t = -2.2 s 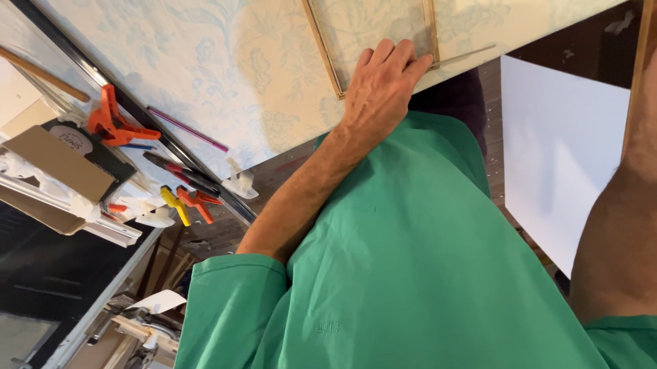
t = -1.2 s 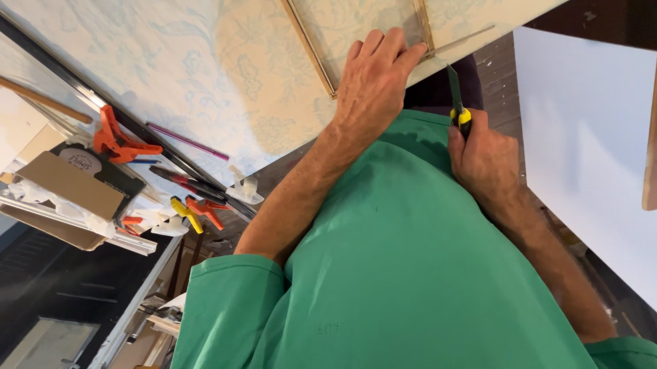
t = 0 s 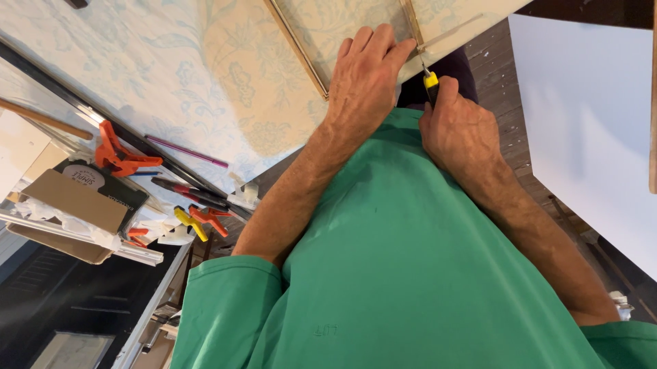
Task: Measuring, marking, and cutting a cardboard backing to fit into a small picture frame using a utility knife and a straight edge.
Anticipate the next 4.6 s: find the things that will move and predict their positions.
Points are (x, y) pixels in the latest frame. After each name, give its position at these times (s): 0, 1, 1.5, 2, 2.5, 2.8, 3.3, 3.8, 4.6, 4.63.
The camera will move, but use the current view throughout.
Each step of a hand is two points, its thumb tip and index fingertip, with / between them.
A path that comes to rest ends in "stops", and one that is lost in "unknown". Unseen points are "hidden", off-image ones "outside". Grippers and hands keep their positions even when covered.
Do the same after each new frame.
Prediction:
yellow and black utility knife: (431, 82) (431, 82) (430, 81) (430, 81) (430, 80) (435, 81) (548, 53) outside outside outside
thin wooden strip: (421, 47) (420, 47) (420, 48) (419, 47) (421, 46) (423, 45) outside outside outside outside
left hand: (389, 50)/(406, 41) (386, 52)/(406, 39) (386, 50)/(406, 38) (385, 49)/(406, 37) (385, 50)/(406, 37) (390, 48)/(406, 36) (459, 5)/outside outside outside outside
right hand: (428, 109)/(444, 97) (429, 108)/(445, 98) (429, 108)/(444, 97) (428, 108)/(444, 95) (433, 106)/(446, 100) (439, 106)/(455, 98) (530, 79)/(547, 56) outside/(642, 5) (652, 1)/outside (650, 3)/outside

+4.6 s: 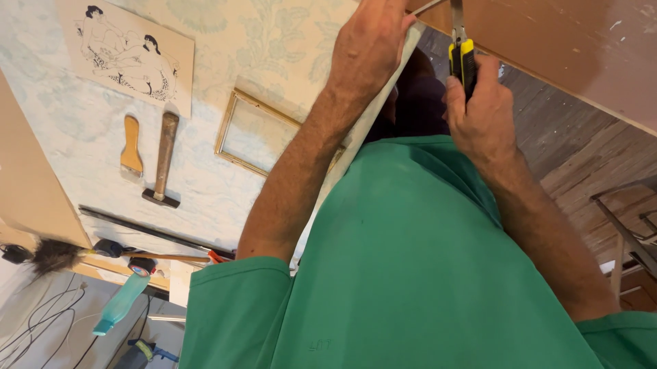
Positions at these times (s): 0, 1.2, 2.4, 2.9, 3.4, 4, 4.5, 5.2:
yellow and black utility knife: (462, 53) (443, 46) (444, 43) hidden hidden hidden hidden hidden
thin wooden strip: (423, 9) hidden (423, 10) (368, 118) (332, 191) (306, 189) (319, 189) (321, 189)
left hand: (413, 20)/outside (398, 24)/(411, 16) (397, 20)/(413, 7) (338, 131)/(332, 123) (327, 203)/(333, 199) (301, 215)/(289, 219) (309, 207)/(297, 210) (312, 203)/(298, 208)
right hand: (452, 79)/(462, 67) (439, 73)/(454, 51) (443, 71)/(459, 65) unknown

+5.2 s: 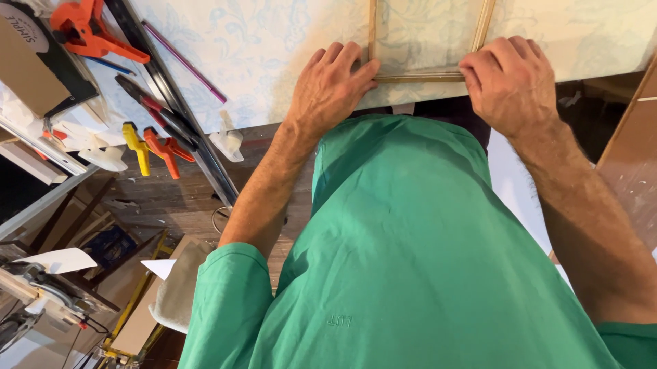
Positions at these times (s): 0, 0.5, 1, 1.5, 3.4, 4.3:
left hand: (373, 79)/(370, 64) (373, 79)/(371, 66) (375, 79)/(373, 65) (375, 78)/(372, 66) (386, 84)/(385, 76) (404, 61)/(405, 67)
right hand: (463, 60)/(470, 66) (461, 76)/(469, 72) (464, 74)/(472, 76) (467, 78)/(476, 75) outside (440, 76)/(455, 59)

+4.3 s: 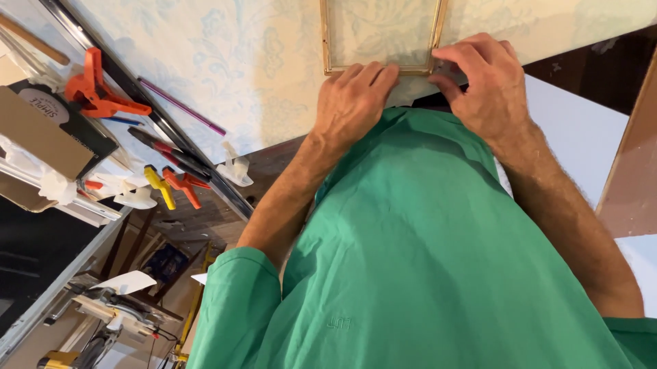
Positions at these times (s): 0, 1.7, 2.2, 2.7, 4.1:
left hand: (384, 70)/(387, 74) outside (309, 71)/(297, 56) (309, 92)/(305, 74) (334, 35)/(321, 27)

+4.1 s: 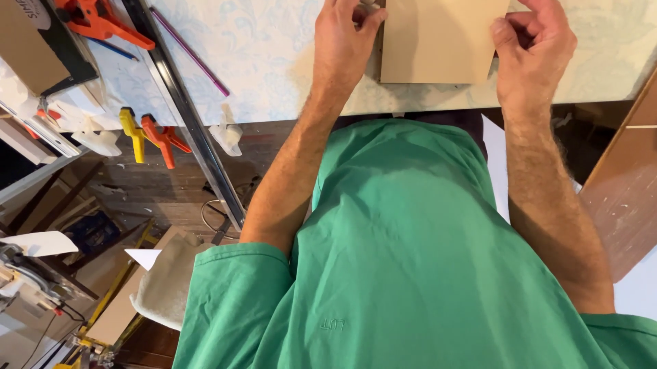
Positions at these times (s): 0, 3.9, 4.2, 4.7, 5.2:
left hand: (380, 14)/(370, 3) (387, 68)/outside (386, 71)/outside stops
right hand: (498, 22)/outside outside/(523, 4) (484, 63)/(503, 27) (493, 58)/(492, 52) (510, 54)/(503, 48)

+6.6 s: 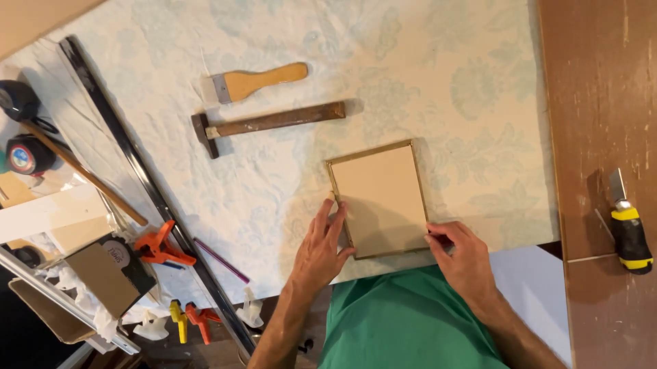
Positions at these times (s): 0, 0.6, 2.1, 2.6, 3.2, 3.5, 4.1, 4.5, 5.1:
cream card with ink drawing: (381, 201) (386, 203) (423, 231) (465, 206) (461, 158) (456, 165) (476, 183) (484, 192) (406, 198)
left hand: (354, 248)/(345, 203) (349, 257)/(336, 206) (377, 284)/(378, 265) (438, 250)/(435, 233) (460, 197)/(455, 184) (449, 201)/(442, 188) (456, 221)/(453, 206) (446, 228)/(443, 211) (352, 232)/(350, 219)
right hand: (427, 236)/(427, 228) (430, 244)/(432, 235) (489, 257)/(483, 249) (571, 235)/(562, 228) (607, 232)/outside (581, 230)/(646, 208) (600, 236)/(587, 216) (562, 236)/(556, 222) (428, 260)/(421, 213)

